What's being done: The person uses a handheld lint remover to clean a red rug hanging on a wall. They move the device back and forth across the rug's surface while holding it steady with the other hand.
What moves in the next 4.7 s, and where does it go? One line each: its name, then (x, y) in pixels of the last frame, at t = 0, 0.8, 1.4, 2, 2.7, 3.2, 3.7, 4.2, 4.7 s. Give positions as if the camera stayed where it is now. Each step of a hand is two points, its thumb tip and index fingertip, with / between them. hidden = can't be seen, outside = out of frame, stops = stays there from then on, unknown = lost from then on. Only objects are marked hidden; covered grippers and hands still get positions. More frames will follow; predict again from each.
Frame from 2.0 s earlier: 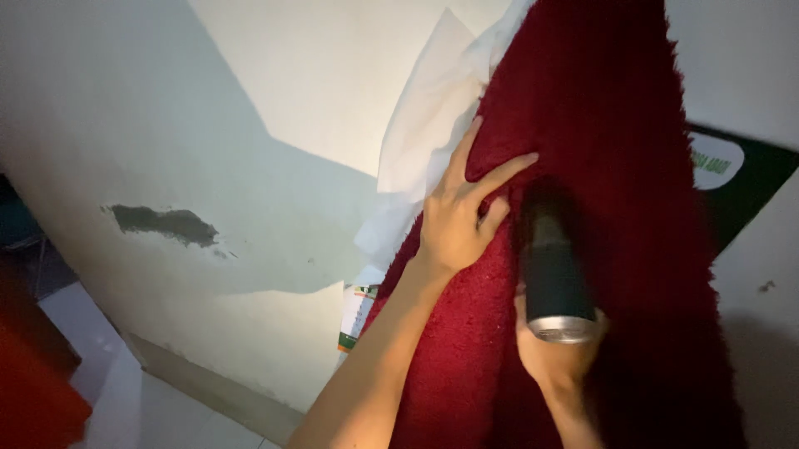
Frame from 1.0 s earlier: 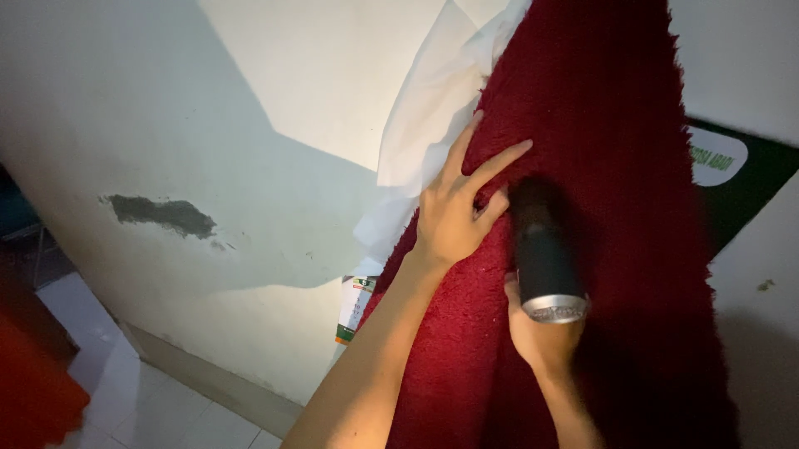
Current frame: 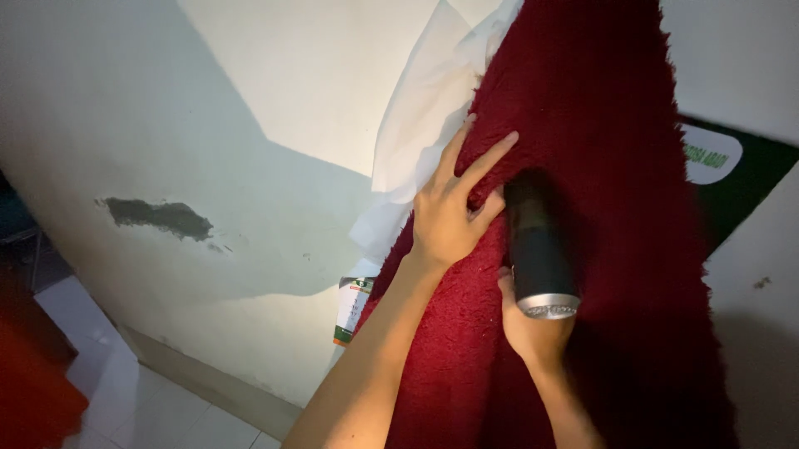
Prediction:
black and silver handheld lint remover: (539, 253) (560, 216) (566, 211) (566, 226) (570, 240) (553, 237) (581, 216) (554, 227) (575, 230)
left hand: (498, 194)/(511, 138) (498, 194)/(505, 139) (498, 194)/(502, 143) (497, 198)/(503, 147) (498, 202)/(504, 150) (499, 205)/(504, 151) (497, 209)/(501, 153) stops
right hand: (500, 273)/(522, 249) (516, 240)/(533, 237) (522, 237)/(537, 239) (518, 249)/(541, 236) (521, 261)/(536, 256) (509, 259)/(527, 249) (529, 237)/(557, 227) (513, 247)/(531, 233) (522, 246)/(543, 241)

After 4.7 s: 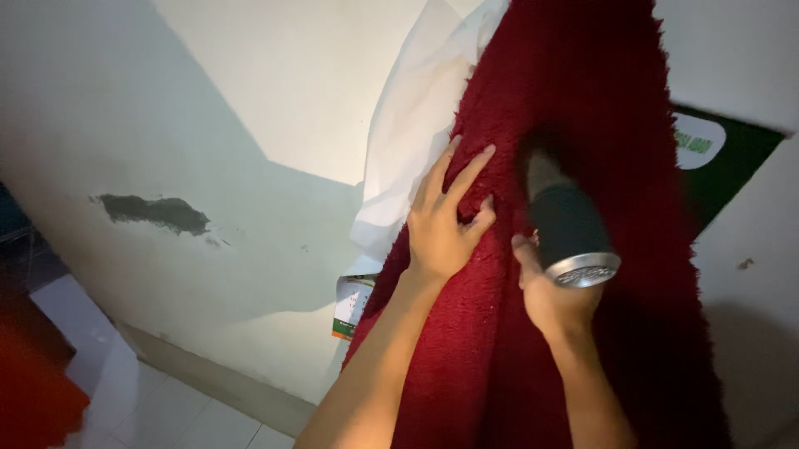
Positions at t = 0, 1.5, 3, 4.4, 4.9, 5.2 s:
black and silver handheld lint remover: (567, 222) (547, 264) (543, 299) (535, 291) (540, 283) (512, 306)
left hand: (487, 204)/(489, 151) (493, 231)/(478, 164) (482, 234)/(466, 175) (481, 262)/(491, 231) (484, 271)/(485, 231) (487, 269)/(487, 232)
right hand: (515, 240)/(536, 235) (506, 284)/(518, 292) (517, 317)/(524, 331) (520, 311)/(550, 302) (526, 309)/(554, 297) (503, 329)/(529, 319)

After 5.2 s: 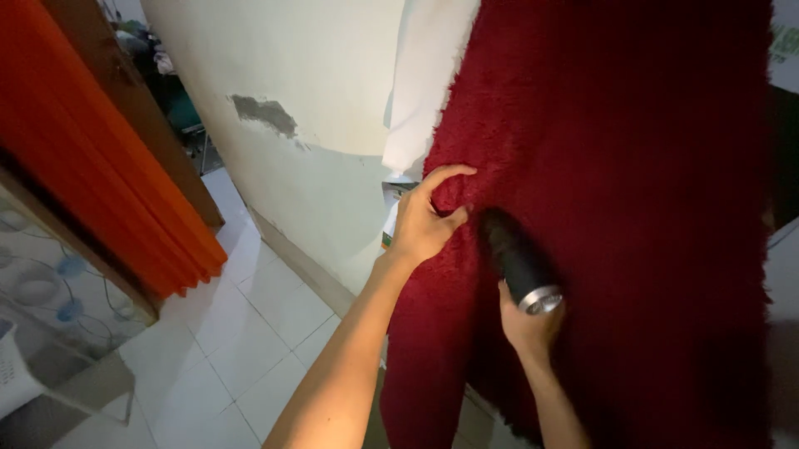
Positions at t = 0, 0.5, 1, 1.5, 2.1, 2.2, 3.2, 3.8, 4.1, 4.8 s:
black and silver handheld lint remover: (519, 264) (542, 252) (560, 250) (538, 275) (563, 239) (557, 238) (526, 268) (525, 282) (574, 233) (506, 285)
red fluffy rug: (593, 187) (588, 187) (588, 194) (588, 195) (574, 207) (574, 206) (581, 202) (583, 195) stops
left hand: (465, 211)/(469, 170) (467, 208)/(471, 178) (454, 223)/(468, 175) (461, 223)/(475, 177) (459, 218)/(474, 172) (460, 219)/(473, 172) (459, 219)/(472, 173) (460, 233)/(462, 176) stops
right hand: (501, 285)/(536, 283) (516, 272)/(551, 271) (524, 270)/(565, 275) (508, 287)/(535, 287) (525, 249)/(567, 253) (519, 253)/(542, 258) (498, 282)/(523, 276) (498, 291)/(514, 298) (531, 242)/(563, 247) (484, 297)/(509, 287)

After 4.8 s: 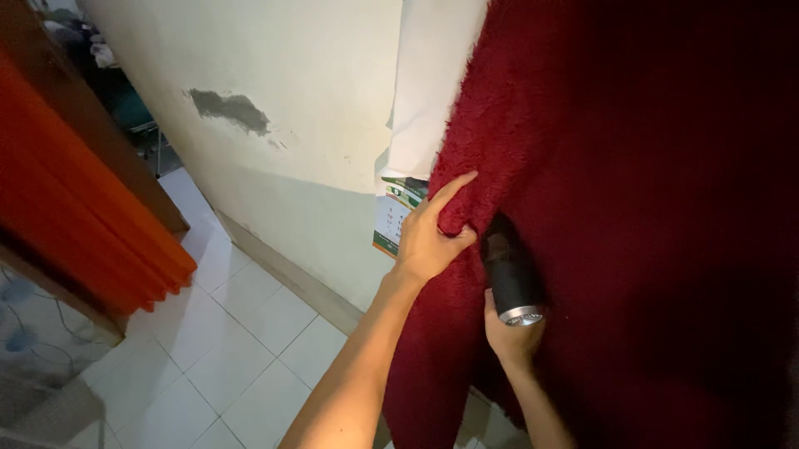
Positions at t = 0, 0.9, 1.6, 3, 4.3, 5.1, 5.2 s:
black and silver handheld lint remover: (512, 274) (541, 259) (529, 278) (542, 278) (512, 295) (533, 283) (550, 274)
red fluffy rug: (599, 187) (603, 190) (601, 187) (590, 201) (588, 211) (595, 210) (595, 208)
left hand: (468, 232)/(471, 172) (472, 246)/(475, 180) (467, 252)/(468, 183) (463, 258)/(453, 187) (462, 265)/(448, 196) stops
right hand: (491, 288)/(515, 276) (513, 271)/(534, 270) (501, 294)/(525, 289) (513, 299)/(565, 303) (493, 316)/(512, 310) (520, 306)/(577, 307) (527, 303)/(576, 303)

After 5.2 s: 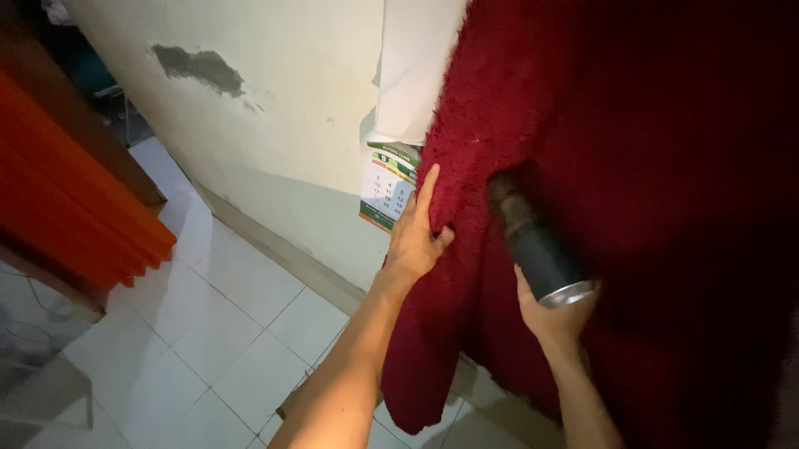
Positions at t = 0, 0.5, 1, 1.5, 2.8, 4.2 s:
black and silver handheld lint remover: (539, 243) (529, 255) (529, 240) (589, 211) (510, 260) (530, 250)
left hand: (446, 235)/(432, 165) (448, 234)/(434, 164) (449, 237)/(434, 166) (448, 237)/(434, 166) (449, 238)/(433, 168) (451, 246)/(419, 197)
right hand: (517, 273)/(565, 271) (510, 278)/(561, 283) (501, 263)/(532, 260) (546, 233)/(554, 256) (490, 280)/(510, 279) (501, 268)/(525, 267)

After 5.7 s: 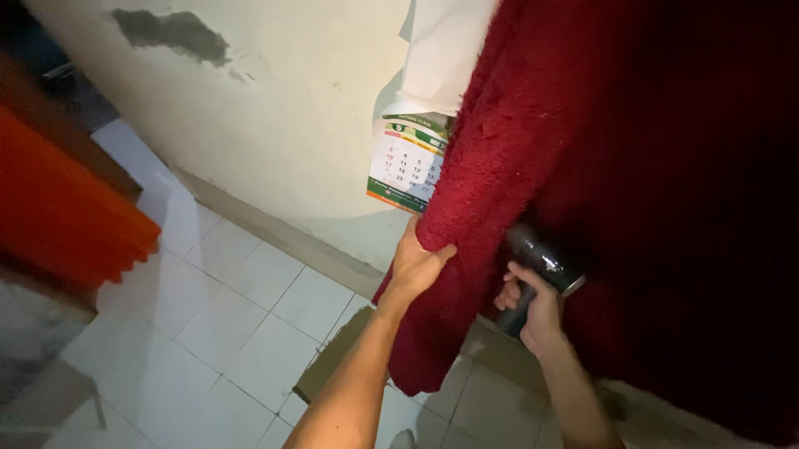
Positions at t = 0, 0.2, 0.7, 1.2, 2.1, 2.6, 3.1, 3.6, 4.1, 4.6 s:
black and silver handheld lint remover: (541, 264) (512, 300) (524, 317) (534, 341) (520, 328) (510, 343) (493, 355) (518, 337) (520, 332) (501, 361)
red fluffy rug: (603, 152) (599, 159) (604, 178) (584, 200) (579, 192) (579, 192) (587, 187) (577, 185) stops
left hand: (453, 246)/(429, 210) (444, 251)/(435, 216) (451, 267)/(422, 230) (468, 304)/(458, 281) (443, 296)/(440, 270) (429, 293)/(422, 263) (423, 295)/(416, 262) (420, 293)/(413, 262) (421, 292)/(419, 268) (421, 311)/(417, 278)
right hand: (514, 265)/(513, 278) (484, 305)/(488, 320) (495, 314)/(500, 331) (508, 353)/(505, 356) (488, 329)/(486, 345) (490, 358)/(481, 363) (505, 343)/(482, 372) (519, 312)/(494, 327) (525, 301)/(508, 332) (499, 331)/(485, 343)

